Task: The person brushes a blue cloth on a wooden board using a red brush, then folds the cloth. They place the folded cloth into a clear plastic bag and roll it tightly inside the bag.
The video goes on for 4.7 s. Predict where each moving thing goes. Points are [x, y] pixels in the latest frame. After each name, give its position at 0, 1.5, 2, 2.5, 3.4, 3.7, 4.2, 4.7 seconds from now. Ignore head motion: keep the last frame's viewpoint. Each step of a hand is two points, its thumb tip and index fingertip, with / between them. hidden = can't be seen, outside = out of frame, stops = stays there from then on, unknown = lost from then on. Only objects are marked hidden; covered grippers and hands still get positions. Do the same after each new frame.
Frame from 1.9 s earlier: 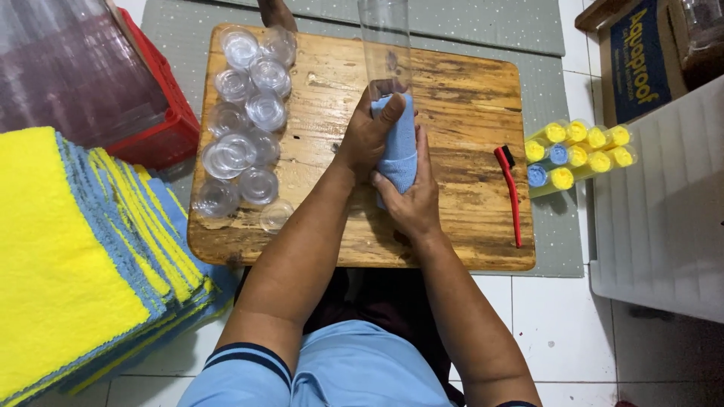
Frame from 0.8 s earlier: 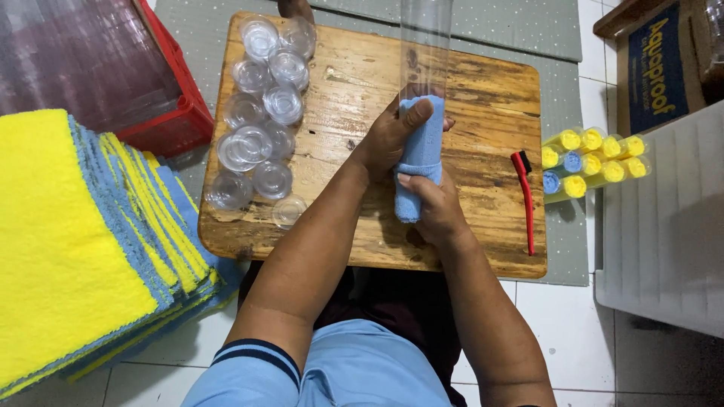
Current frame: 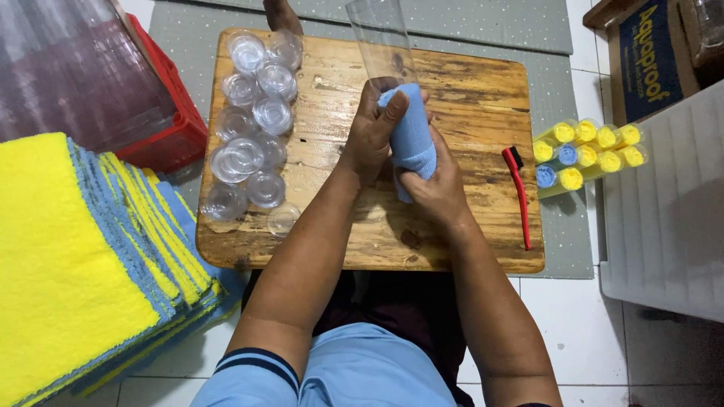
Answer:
clear plastic tube: [393, 71] [361, 69] [368, 72] [374, 69] [366, 68] [372, 68] [371, 71] [376, 76]
rolled blue cloth: [412, 140] [394, 127] [398, 129] [396, 131] [392, 127] [397, 128] stops
left hand: [408, 91]/[407, 78] [378, 78]/[380, 74] [392, 89]/[383, 78] [386, 89]/[390, 76] [380, 86]/[387, 77] [387, 89]/[389, 75] [379, 84]/[387, 70] [383, 88]/[391, 75]
right hand: [401, 179]/[420, 127] [403, 161]/[413, 144] [411, 156]/[415, 141] [420, 154]/[424, 140] [402, 161]/[409, 146] [410, 157]/[421, 136] [414, 156]/[414, 142] [415, 157]/[423, 142]

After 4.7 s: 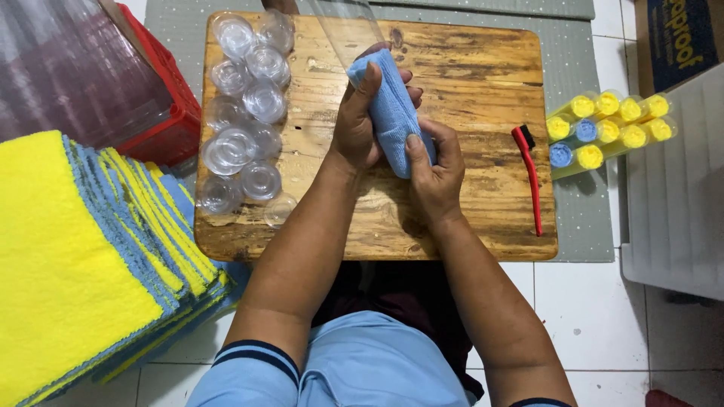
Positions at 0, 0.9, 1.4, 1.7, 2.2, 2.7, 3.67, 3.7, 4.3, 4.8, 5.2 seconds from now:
clear plastic tube: [365, 54] [369, 50] [374, 49] [361, 45] [364, 45] [371, 44] [367, 44] [364, 43] [375, 45] [377, 44] [387, 49]
left hand: [372, 68]/[383, 52] [389, 69]/[405, 75] [376, 69]/[415, 83] [361, 65]/[386, 54] [369, 66]/[404, 73] [368, 68]/[404, 57] [375, 62]/[396, 55] [377, 62]/[396, 60] [390, 68]/[397, 63] [400, 68]/[378, 65] [404, 83]/[397, 68]
right hand: [412, 140]/[420, 123] [408, 143]/[419, 118] [428, 142]/[430, 116] [417, 143]/[412, 122] [397, 151]/[411, 126] [407, 145]/[418, 123] [392, 147]/[418, 108] [392, 148]/[417, 109] [405, 138]/[430, 101] [396, 154]/[432, 101] [389, 156]/[430, 96]

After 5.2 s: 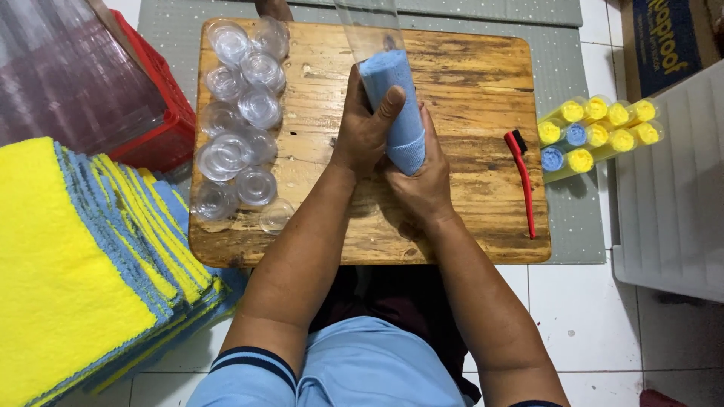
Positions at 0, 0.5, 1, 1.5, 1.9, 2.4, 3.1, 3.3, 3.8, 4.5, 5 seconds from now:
left hand: [400, 91]/[392, 76] [400, 89]/[388, 67] [418, 98]/[392, 77] [393, 84]/[396, 61] [417, 95]/[396, 68] [396, 91]/[392, 65] [401, 93]/[410, 78] [396, 86]/[403, 70] [413, 100]/[405, 79] [427, 106]/[414, 90] [414, 94]/[386, 68]
right hand: [385, 162]/[424, 103] [394, 164]/[416, 110] [398, 158]/[429, 110] [385, 156]/[447, 97] [382, 151]/[447, 93] [392, 167]/[440, 100] [390, 162]/[438, 96] [381, 158]/[446, 99] [379, 161]/[437, 94] [387, 153]/[441, 96] [385, 163]/[435, 107]

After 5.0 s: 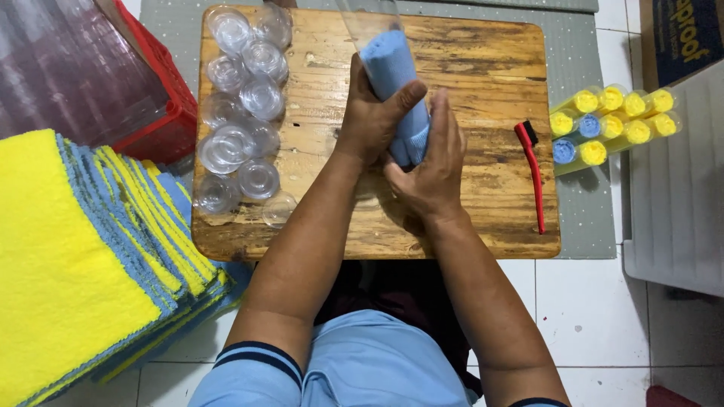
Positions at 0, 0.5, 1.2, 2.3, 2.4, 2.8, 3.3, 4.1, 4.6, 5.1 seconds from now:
clear plastic tube: [385, 46] [392, 49] [386, 49] [355, 40] [357, 42] [362, 44] [353, 43] [362, 46] [366, 45] [371, 44]
rolled blue cloth: [399, 96] [404, 98] [398, 95] [375, 83] [377, 84] [382, 86] [376, 85] [383, 90] [388, 90] [392, 90]
left hand: [422, 84]/[392, 57] [418, 87]/[409, 61] [417, 79]/[403, 64] [371, 53]/[375, 52] [372, 54]/[378, 52] [371, 58]/[388, 53] [354, 55]/[390, 61] [364, 67]/[398, 67] [387, 63]/[392, 61] [386, 70]/[386, 58]
right hand: [391, 156]/[444, 98] [408, 156]/[447, 89] [406, 153]/[443, 93] [396, 138]/[401, 127] [400, 135]/[405, 130] [411, 132]/[423, 115] [405, 137]/[410, 124] [410, 136]/[419, 121] [420, 131]/[425, 120] [423, 126]/[439, 104]

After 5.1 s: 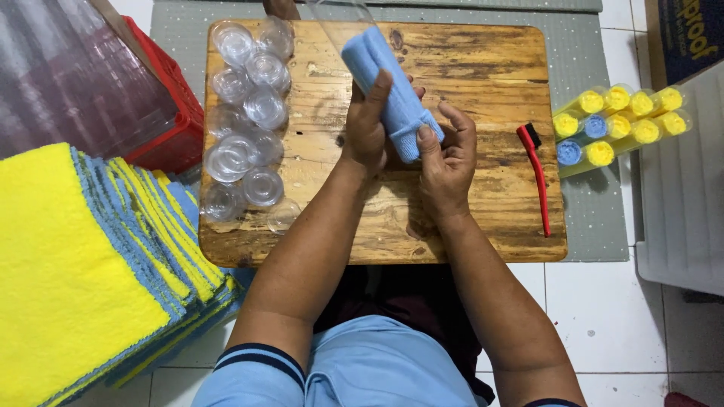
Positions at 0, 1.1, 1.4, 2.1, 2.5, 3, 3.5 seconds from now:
rolled blue cloth: [391, 95] [390, 87] [387, 82] [394, 86] [388, 90] [380, 81] [390, 83]
left hand: [385, 75]/[386, 64] [383, 69]/[384, 56] [366, 59]/[402, 62] [394, 69]/[414, 77] [384, 70]/[413, 81] [374, 60]/[398, 68] [402, 72]/[409, 74]
right hand: [423, 130]/[439, 108] [421, 132]/[423, 123] [396, 142]/[419, 115] [414, 134]/[430, 112] [433, 135]/[424, 117] [392, 146]/[418, 114] [411, 135]/[427, 113]

